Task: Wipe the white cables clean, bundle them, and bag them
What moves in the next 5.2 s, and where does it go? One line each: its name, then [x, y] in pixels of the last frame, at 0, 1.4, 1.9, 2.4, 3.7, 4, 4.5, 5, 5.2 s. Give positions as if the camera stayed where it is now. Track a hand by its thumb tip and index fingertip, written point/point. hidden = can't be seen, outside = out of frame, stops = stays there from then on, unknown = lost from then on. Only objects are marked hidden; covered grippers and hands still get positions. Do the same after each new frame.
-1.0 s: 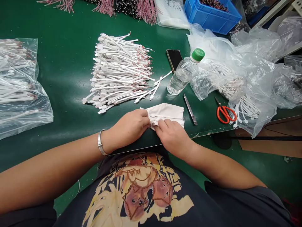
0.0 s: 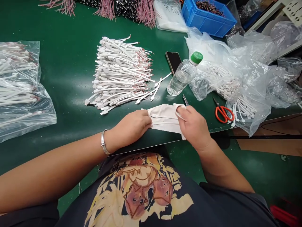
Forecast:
white wiping cloth: [167, 118] [173, 114] [170, 116] [163, 121] [164, 124] stops
pair of white cables: [163, 118] [164, 120] [166, 124] [116, 112] [96, 172] [91, 175] [64, 168] [1, 135] [10, 129]
left hand: [151, 125]/[150, 128] [156, 124]/[155, 123] [155, 124]/[154, 125] [122, 129]/[124, 130] [104, 190]/[103, 196] [81, 182]/[91, 180] [39, 180]/[50, 178] outside outside
right hand: [181, 116]/[175, 109] [171, 126]/[168, 116] [169, 128]/[169, 118] [169, 129]/[179, 110] [85, 179]/[91, 178] [83, 181]/[96, 178] [97, 172]/[93, 162] [98, 172]/[93, 172] [98, 172]/[93, 171]

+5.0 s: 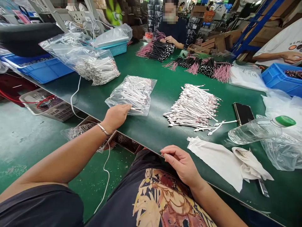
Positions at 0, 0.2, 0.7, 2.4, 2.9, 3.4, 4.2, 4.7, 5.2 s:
bunch of white cables: [218, 125] [218, 125] [218, 125] [238, 118] [207, 109] [186, 105] [176, 109] [176, 102] [182, 96]
clear bottle with green cap: [259, 131] [259, 131] [259, 131] [259, 125] [244, 108] [241, 105] stops
black smartphone: [244, 114] [244, 114] [244, 114] [244, 114] hidden hidden [258, 115] stops
left hand: [128, 111]/[132, 106] [127, 107]/[131, 104] [161, 126]/[158, 128] [226, 126]/[226, 127] [212, 111]/[204, 114] [190, 109]/[184, 111] [170, 110]/[168, 112] [179, 107]/[172, 108] [186, 101]/[177, 102]
right hand: [166, 156]/[162, 154] [166, 155]/[162, 153] [195, 153]/[190, 149] [243, 127]/[274, 116] [229, 110]/[250, 104] unknown

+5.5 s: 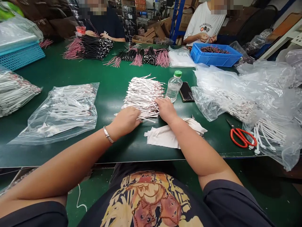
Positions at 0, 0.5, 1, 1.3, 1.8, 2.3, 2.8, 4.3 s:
bunch of white cables: [141, 117] [144, 115] [144, 109] [141, 109] [142, 108] [125, 85] [152, 106] [135, 116]
left hand: [140, 119]/[139, 117] [139, 117]/[143, 114] [142, 112]/[140, 111] [140, 107]/[136, 110] [142, 107]/[136, 111] [135, 85]/[137, 93] [164, 101]/[164, 106] [145, 109]/[144, 111]
right hand: [161, 105]/[155, 100] [161, 104]/[157, 102] [163, 100]/[161, 99] [146, 115]/[147, 114] [145, 113]/[144, 109] [153, 105]/[139, 110] [153, 109]/[149, 110] [137, 135]/[132, 117]

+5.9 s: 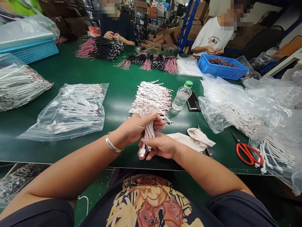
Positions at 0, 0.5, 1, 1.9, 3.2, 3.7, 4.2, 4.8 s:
bunch of white cables: [148, 131] [163, 139] [156, 149] [135, 167] [133, 175] stops
left hand: [157, 113]/[160, 120] [157, 171]/[154, 125] [150, 182]/[147, 138] [133, 178]/[132, 191] [134, 174]/[136, 189] [135, 173]/[137, 185] [134, 174]/[135, 186] [139, 177]/[138, 186]
right hand: [142, 141]/[139, 146] [155, 148]/[150, 153] [146, 166]/[140, 170] [130, 189]/[129, 186] [127, 200]/[128, 195] [130, 194]/[128, 190] [134, 183]/[129, 186] [133, 189]/[128, 190]

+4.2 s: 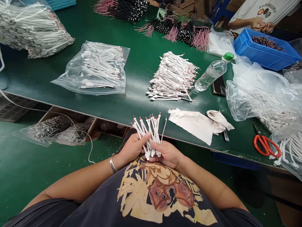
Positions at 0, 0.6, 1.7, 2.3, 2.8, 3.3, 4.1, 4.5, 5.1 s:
bunch of white cables: [150, 135] [150, 135] [153, 137] [155, 139] [157, 138] [156, 136] stops
left hand: [151, 134]/[150, 144] [155, 137]/[152, 145] [161, 136]/[164, 133] [163, 137]/[167, 136] [167, 133]/[169, 134] [168, 135]/[164, 143] [164, 134]/[161, 144] stops
right hand: [150, 141]/[143, 144] [149, 144]/[143, 146] [149, 156]/[145, 154] [152, 161]/[143, 161] [153, 154]/[144, 158] [171, 132]/[166, 124] [168, 131]/[163, 125] [166, 131]/[162, 130] [175, 127]/[170, 124]

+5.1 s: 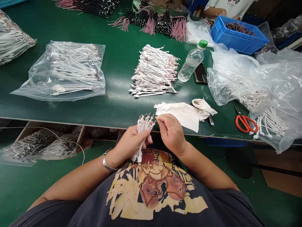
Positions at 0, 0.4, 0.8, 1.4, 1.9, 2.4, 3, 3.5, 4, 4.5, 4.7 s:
bunch of white cables: [143, 134] [142, 134] [142, 134] [142, 134] [142, 135] [140, 134] [141, 135] [141, 135] [141, 100] [148, 105] [146, 104]
left hand: [152, 130]/[150, 142] [152, 131]/[149, 142] [151, 132]/[148, 144] [151, 132]/[148, 144] [151, 133]/[148, 144] [149, 128]/[144, 142] [151, 129]/[143, 139] [151, 129]/[143, 141] [155, 96]/[159, 93] [161, 103]/[162, 104] [162, 105]/[162, 106]
right hand: [160, 122]/[155, 120] [154, 122]/[150, 122] [153, 122]/[149, 124] [152, 123]/[150, 124] [152, 124]/[150, 126] [153, 124]/[149, 128] [154, 127]/[153, 131] [162, 118]/[157, 119] [152, 128]/[152, 111] [145, 112]/[139, 106] [140, 116]/[135, 108]

